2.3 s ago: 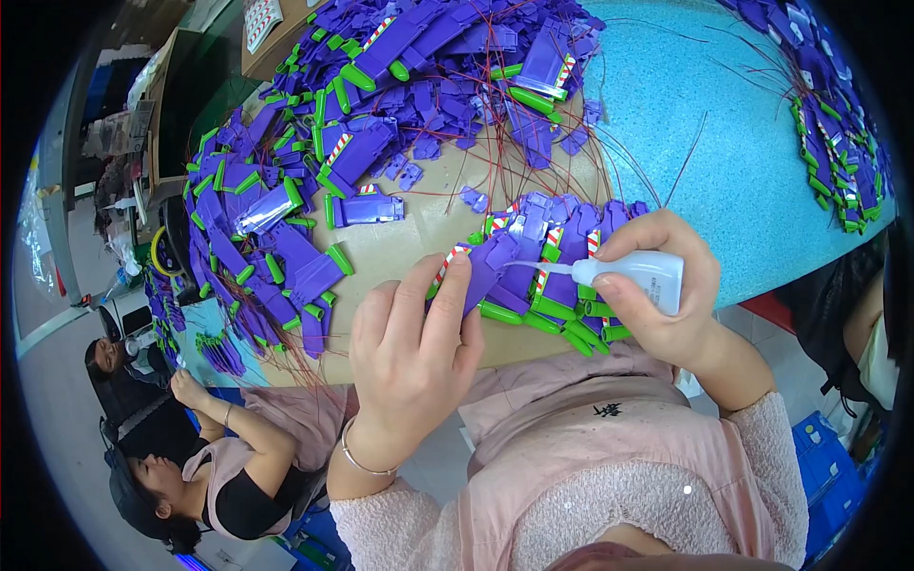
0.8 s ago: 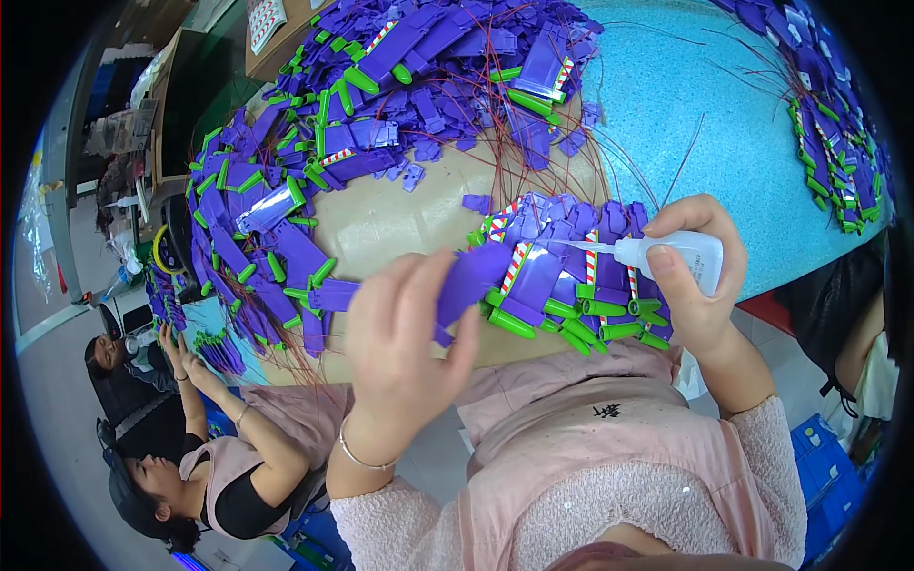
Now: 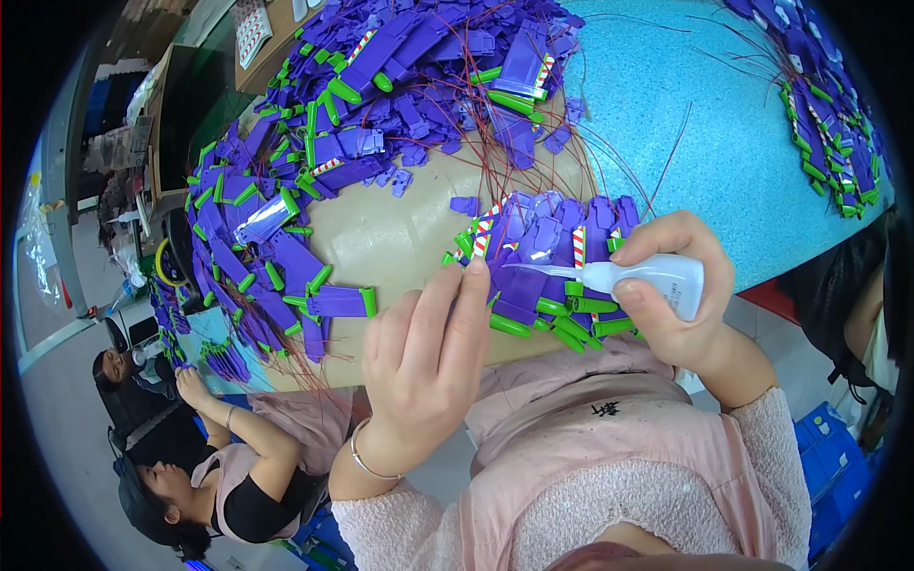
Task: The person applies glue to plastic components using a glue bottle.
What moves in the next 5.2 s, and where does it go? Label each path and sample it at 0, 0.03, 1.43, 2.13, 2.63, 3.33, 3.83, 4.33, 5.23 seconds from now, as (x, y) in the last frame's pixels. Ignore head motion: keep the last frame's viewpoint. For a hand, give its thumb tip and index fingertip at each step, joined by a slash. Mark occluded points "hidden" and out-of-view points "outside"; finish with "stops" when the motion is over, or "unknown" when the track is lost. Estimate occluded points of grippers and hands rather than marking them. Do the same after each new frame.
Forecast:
white glue bottle: (653, 283) (648, 282) (665, 279) (649, 275) (706, 243) (687, 241) (610, 275) (622, 269) (619, 267)
purple toy wing with green tip: (347, 171) (347, 171) (471, 287) (496, 283) (554, 248) (551, 224) stops
purple toy wing with green tip: hidden hidden hidden hidden (346, 151) (439, 236) (458, 281) (469, 277) (478, 275)
left hand: (470, 310)/(471, 264) (470, 309)/(474, 265) (453, 320)/(454, 262) (443, 319)/(467, 272) (560, 309)/(546, 246) (425, 264)/(414, 219) (447, 315)/(440, 268) (447, 314)/(451, 270) (441, 317)/(456, 278)
right hand: (601, 294)/(613, 259) (598, 293)/(611, 259) (627, 281)/(635, 252) (600, 283)/(612, 251) (683, 231)/(687, 214) (654, 232)/(661, 212) (560, 286)/(570, 257) (572, 277)/(582, 247) (565, 278)/(579, 249)

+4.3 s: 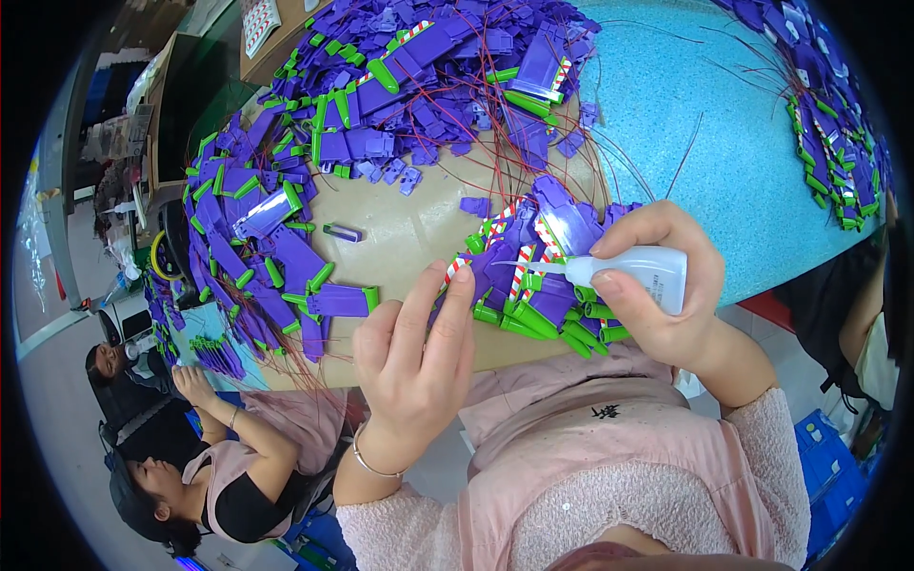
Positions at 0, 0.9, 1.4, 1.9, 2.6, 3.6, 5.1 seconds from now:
white glue bottle: (637, 276) (633, 274) (675, 256) (671, 252) (639, 289) (684, 265) (661, 299)
purple toy wing with green tip: (478, 278) (488, 277) (503, 277) (503, 277) hidden hidden hidden
purple toy wing with green tip: (354, 144) (354, 144) (354, 144) (349, 229) (474, 288) (518, 287) hidden
left hand: (453, 315)/(462, 271) (448, 319)/(466, 279) (408, 223)/(408, 195) (362, 233)/(348, 214) (459, 321)/(469, 272) (475, 260)/(465, 207) (454, 326)/(469, 289)
right hand: (587, 282)/(598, 252) (580, 283)/(595, 255) (644, 248)/(652, 225) (640, 244)/(647, 220) (593, 294)/(605, 268) (649, 262)/(659, 235) (608, 308)/(621, 275)

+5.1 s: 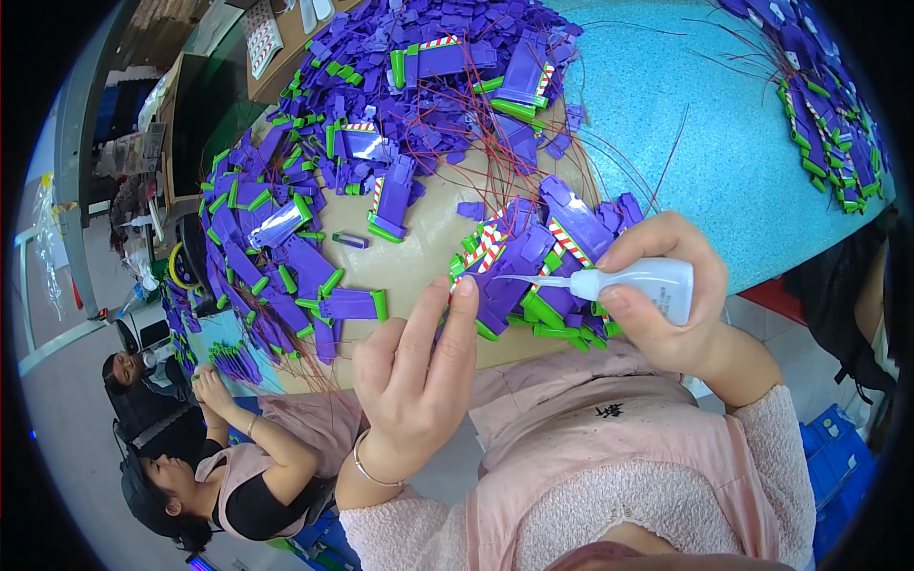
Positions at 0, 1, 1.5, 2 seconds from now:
white glue bottle: (644, 287) (675, 257) (645, 300) (646, 294)
purple toy wing with green tip: (493, 290) (515, 299) stops
purple toy wing with green tip: (391, 197) (388, 237) (467, 307) (474, 308)
left hand: (454, 323)/(463, 286) (400, 255)/(372, 219) (460, 333)/(441, 276) (458, 336)/(455, 283)
right hand: (592, 298)/(603, 266) (639, 258)/(648, 229) (599, 310)/(608, 278) (596, 306)/(606, 270)

